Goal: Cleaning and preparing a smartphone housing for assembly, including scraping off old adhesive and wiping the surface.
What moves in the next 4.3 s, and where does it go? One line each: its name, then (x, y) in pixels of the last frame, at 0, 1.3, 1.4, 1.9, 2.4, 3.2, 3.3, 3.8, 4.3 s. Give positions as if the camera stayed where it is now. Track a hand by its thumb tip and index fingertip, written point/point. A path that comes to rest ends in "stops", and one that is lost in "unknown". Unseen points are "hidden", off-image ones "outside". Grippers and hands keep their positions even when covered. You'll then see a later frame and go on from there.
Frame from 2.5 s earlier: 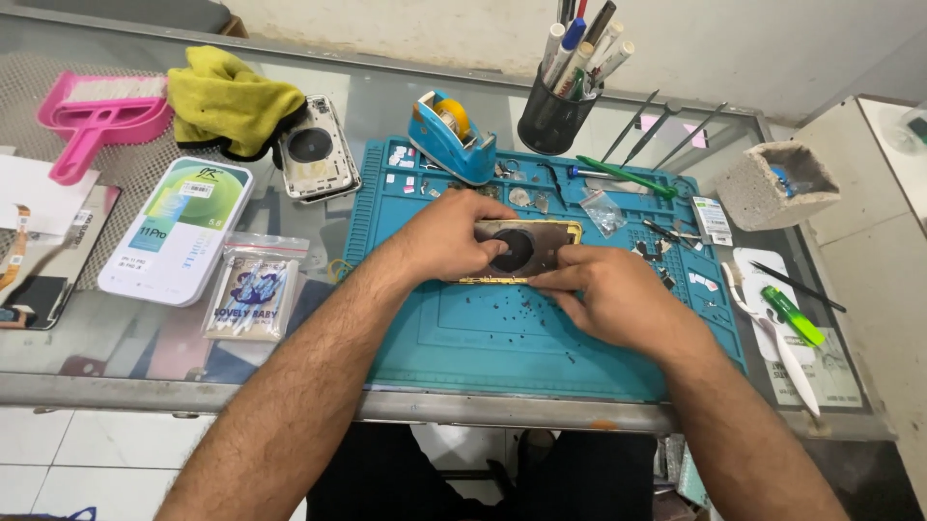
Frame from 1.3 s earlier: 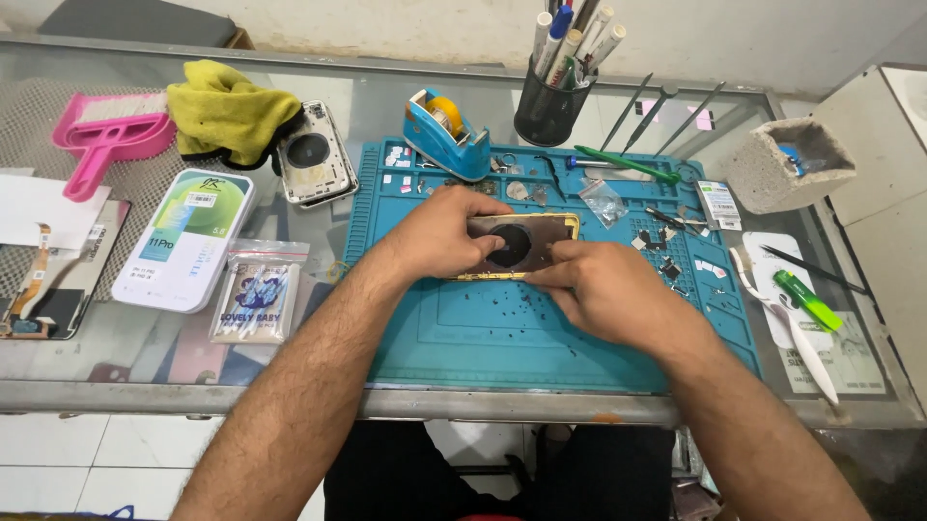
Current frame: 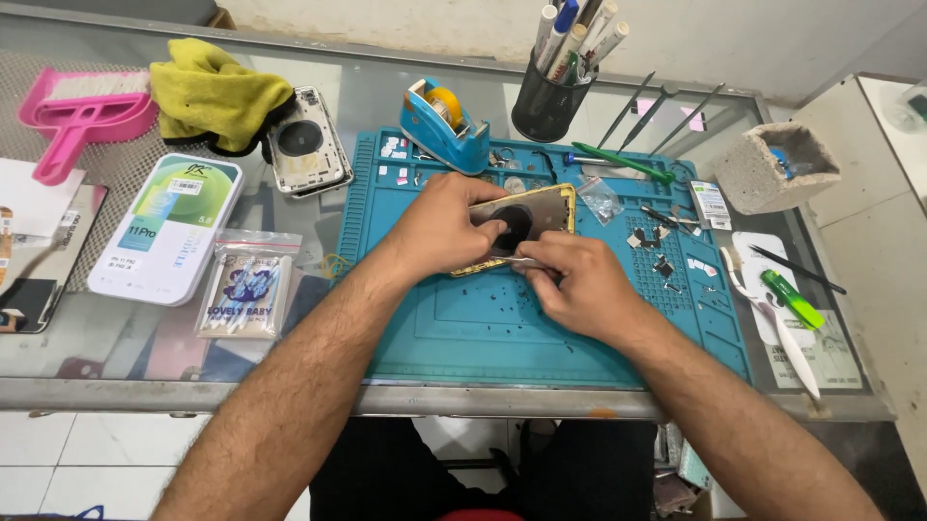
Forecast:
flat silver scraper: (521, 262) (551, 289) (558, 278) (659, 188) (677, 205) stops
thin black precision knife: (797, 268) (797, 268) (797, 268) (797, 268) (796, 267) (656, 235) (606, 256) (570, 259) (565, 265)
right hand: (531, 264)/(511, 253) (524, 294)/(522, 292) (547, 275)/(517, 257) (670, 203)/(656, 182) (800, 282)/(791, 268) (639, 237)/(625, 214) (599, 257)/(582, 242) (557, 271)/(539, 266) (557, 273)/(535, 269)

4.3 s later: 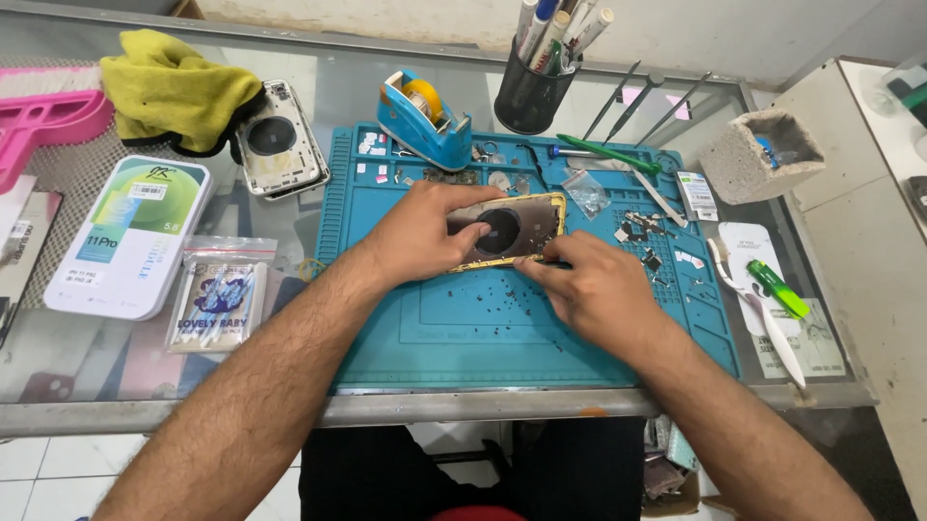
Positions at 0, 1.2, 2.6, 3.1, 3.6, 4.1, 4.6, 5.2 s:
yellow-edged smartphone housing: (498, 232) (497, 232) (498, 201) (503, 197) (505, 196) (507, 196) (507, 194) (500, 196)
thin black precision knife: (553, 263) (535, 255) (520, 246) (537, 245) (535, 244) (526, 244) (527, 245) (535, 251)
left hand: (481, 224)/(506, 186) (481, 223)/(502, 188) (476, 195)/(488, 163) stops
right hand: (545, 272)/(523, 268) (530, 265)/(514, 265) (524, 256)/(522, 236) (524, 255)/(523, 241) (521, 254)/(517, 244) stops

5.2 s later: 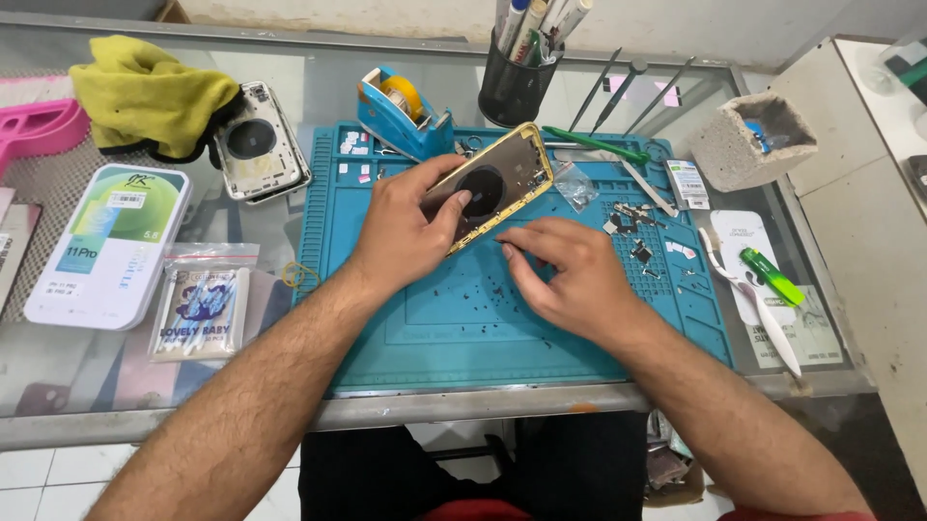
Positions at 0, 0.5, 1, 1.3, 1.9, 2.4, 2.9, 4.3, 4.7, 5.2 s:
yellow-edged smartphone housing: (482, 190) (475, 194) (478, 214) (484, 230) (482, 228) (483, 228) (482, 229) (486, 207) stops
thin black precision knife: (510, 246) (518, 293) (518, 278) (518, 270) (519, 255) (511, 264) (485, 263) (506, 259) (497, 255) (493, 256)
left hand: (461, 189)/(467, 156) (456, 189)/(466, 157) (460, 205)/(474, 175) (470, 222)/(491, 189) (468, 218)/(487, 182) (465, 216)/(482, 183) (464, 215)/(484, 184) (469, 198)/(479, 164) stops
right hand: (507, 245)/(496, 236) (494, 278)/(485, 279) (487, 307)/(470, 292) (518, 257)/(487, 245) (515, 266)/(493, 264) (510, 272)/(486, 269) (503, 273)/(487, 263) (502, 261)/(490, 242) (498, 265)/(499, 253) (507, 259)/(498, 253)

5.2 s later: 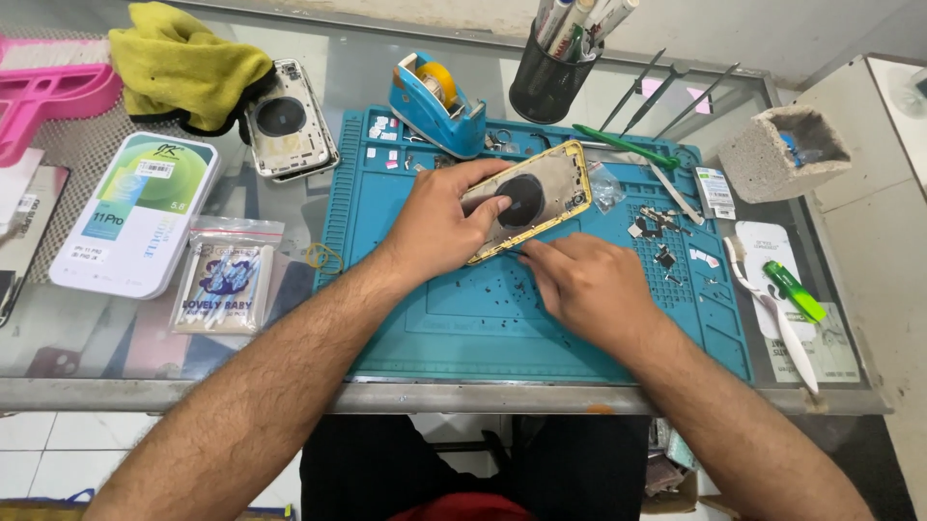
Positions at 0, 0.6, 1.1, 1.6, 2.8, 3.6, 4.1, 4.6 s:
yellow-edged smartphone housing: (521, 201) (521, 197) (517, 208) (512, 211) (509, 219) stops
thin black precision knife: (519, 253) (526, 278) hidden hidden (544, 278) (551, 249) stops
right hand: (532, 257)/(524, 250) (514, 273)/(504, 264) (518, 272)/(504, 252) (526, 275)/(514, 268) (521, 279)/(517, 269) (544, 261)/(524, 258) stops

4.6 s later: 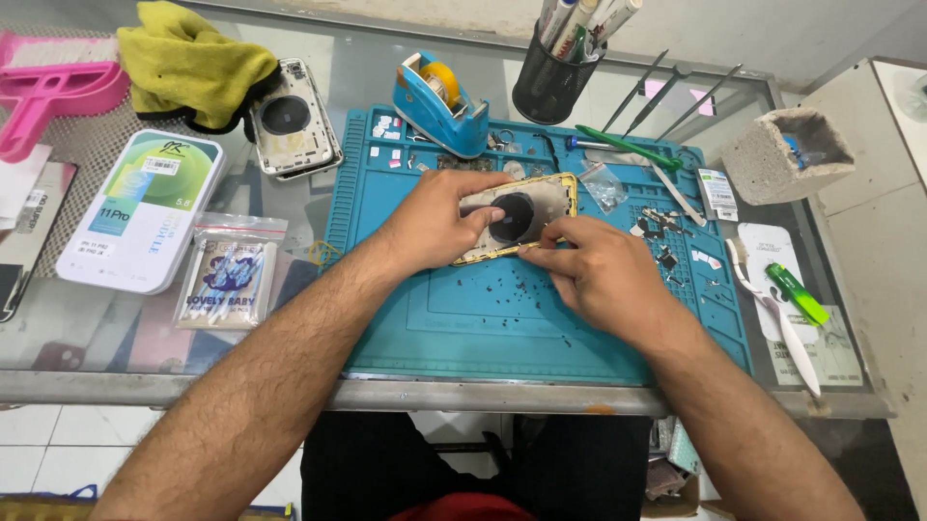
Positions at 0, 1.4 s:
right hand: (550, 258)/(526, 257) (536, 248)/(522, 238)

